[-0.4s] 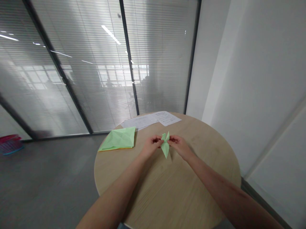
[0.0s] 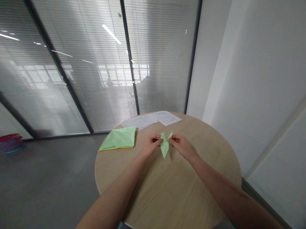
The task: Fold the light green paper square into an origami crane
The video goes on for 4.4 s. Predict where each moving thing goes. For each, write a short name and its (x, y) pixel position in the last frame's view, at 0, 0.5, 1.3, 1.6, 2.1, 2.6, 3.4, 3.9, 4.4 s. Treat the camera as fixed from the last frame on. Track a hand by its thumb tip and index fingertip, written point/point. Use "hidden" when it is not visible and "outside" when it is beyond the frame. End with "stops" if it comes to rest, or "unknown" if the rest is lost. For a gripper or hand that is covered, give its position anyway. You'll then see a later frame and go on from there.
left hand: (165, 140)/(162, 140) (162, 138)/(160, 137) (162, 139)/(161, 139) (163, 139)/(162, 139) (168, 143)/(165, 145) (169, 147)/(164, 152) (167, 148)/(163, 152) (167, 147)/(163, 151) (168, 150)/(165, 154)
right hand: (168, 140)/(168, 142) (169, 138)/(170, 139) (169, 138)/(169, 138) (171, 136)/(170, 135) (169, 138)/(169, 140) (169, 138)/(169, 141) (169, 139)/(169, 140) (168, 140)/(169, 143) (168, 141)/(169, 144)

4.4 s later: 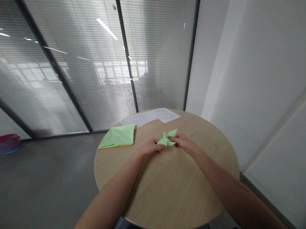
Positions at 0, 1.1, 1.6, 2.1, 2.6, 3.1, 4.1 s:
light green origami crane: (166, 139) (165, 137) (169, 138) (179, 131) (190, 125) (192, 122) (197, 120)
left hand: (167, 147)/(164, 151) (167, 143)/(164, 146) (166, 138)/(165, 143) (161, 144)/(163, 143) (167, 148)/(166, 142) (164, 150)/(166, 143) (163, 150)/(166, 144)
right hand: (167, 138)/(168, 141) (171, 134)/(171, 137) (171, 135)/(172, 136) (182, 128)/(183, 131) (192, 124)/(193, 124) (196, 120)/(195, 120) (199, 116)/(200, 116)

